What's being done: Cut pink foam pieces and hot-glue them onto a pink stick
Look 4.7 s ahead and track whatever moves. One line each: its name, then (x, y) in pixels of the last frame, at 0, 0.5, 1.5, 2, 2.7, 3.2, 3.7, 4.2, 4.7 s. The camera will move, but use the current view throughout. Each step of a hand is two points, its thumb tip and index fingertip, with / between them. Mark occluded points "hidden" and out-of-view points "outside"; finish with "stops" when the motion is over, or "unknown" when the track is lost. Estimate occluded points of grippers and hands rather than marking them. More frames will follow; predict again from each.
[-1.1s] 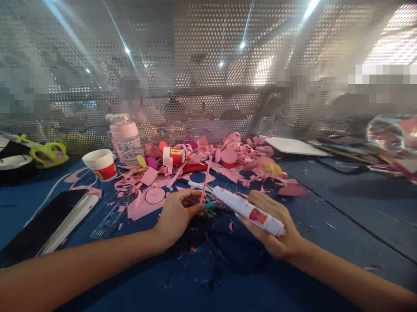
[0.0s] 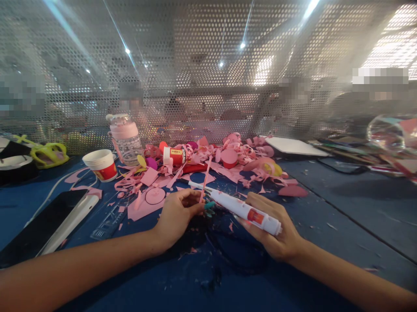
white hot glue gun: (243, 211) (242, 212) (245, 205) (232, 205) stops
right hand: (243, 218)/(250, 223) (242, 221)/(250, 225) (244, 185)/(249, 185) (224, 166)/(238, 175) (218, 175)/(229, 181) (218, 180)/(226, 185) (214, 185)/(224, 191) (219, 176)/(229, 180) (215, 183)/(225, 191)

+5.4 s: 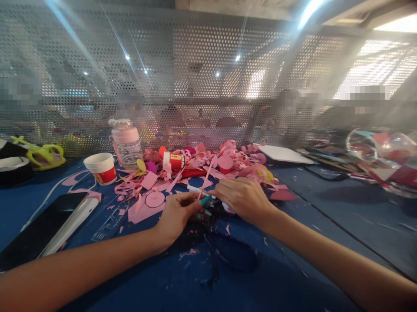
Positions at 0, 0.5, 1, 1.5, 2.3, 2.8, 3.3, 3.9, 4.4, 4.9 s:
right hand: (211, 190)/(220, 195) (219, 177)/(231, 183) (214, 185)/(224, 193) (218, 177)/(228, 181) (215, 184)/(223, 189) (215, 187)/(222, 195) (215, 189)/(222, 195) (215, 191)/(220, 196) (213, 190)/(223, 196) (223, 172)/(233, 180)

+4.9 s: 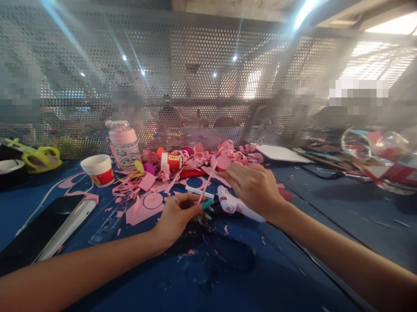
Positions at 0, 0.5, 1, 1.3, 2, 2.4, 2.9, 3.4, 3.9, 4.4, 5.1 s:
right hand: (220, 173)/(230, 180) (218, 176)/(229, 183) (214, 182)/(222, 188) (212, 187)/(220, 192) (216, 180)/(222, 184) (211, 192)/(218, 197) (218, 175)/(225, 180) (215, 183)/(224, 191) (215, 182)/(223, 187) (218, 176)/(224, 180) (214, 183)/(222, 187)

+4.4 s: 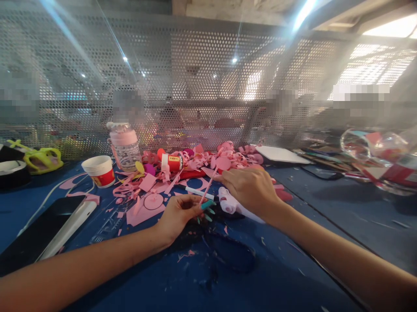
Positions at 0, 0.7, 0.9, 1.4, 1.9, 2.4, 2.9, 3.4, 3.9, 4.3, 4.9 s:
right hand: (218, 177)/(223, 181) (214, 184)/(222, 188) (213, 185)/(220, 188) (214, 180)/(225, 186) (209, 197)/(217, 201) (213, 187)/(219, 190) (216, 177)/(224, 181) (212, 196)/(218, 200) (213, 191)/(218, 195) (211, 184)/(222, 192) (212, 183)/(221, 195)

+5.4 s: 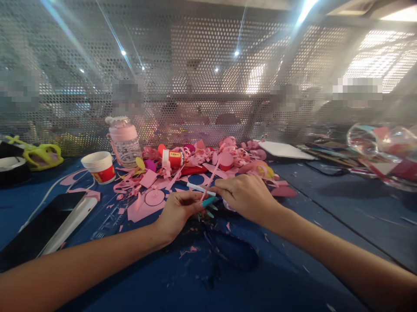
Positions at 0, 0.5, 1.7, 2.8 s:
white hot glue gun: (229, 205) (229, 205) (229, 205) (276, 216)

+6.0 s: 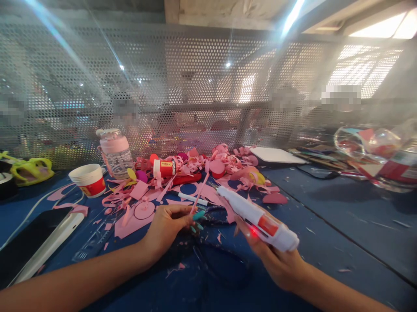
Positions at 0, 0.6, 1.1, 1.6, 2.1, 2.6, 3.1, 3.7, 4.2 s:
white hot glue gun: (254, 217) (233, 220) stops
right hand: (245, 228)/(234, 222) (234, 226)/(231, 201) (218, 168)/(229, 175) (220, 171)/(229, 179) (214, 179)/(225, 186) (214, 179)/(225, 186) (214, 176)/(226, 183) (212, 178)/(225, 185) (211, 180)/(224, 187)

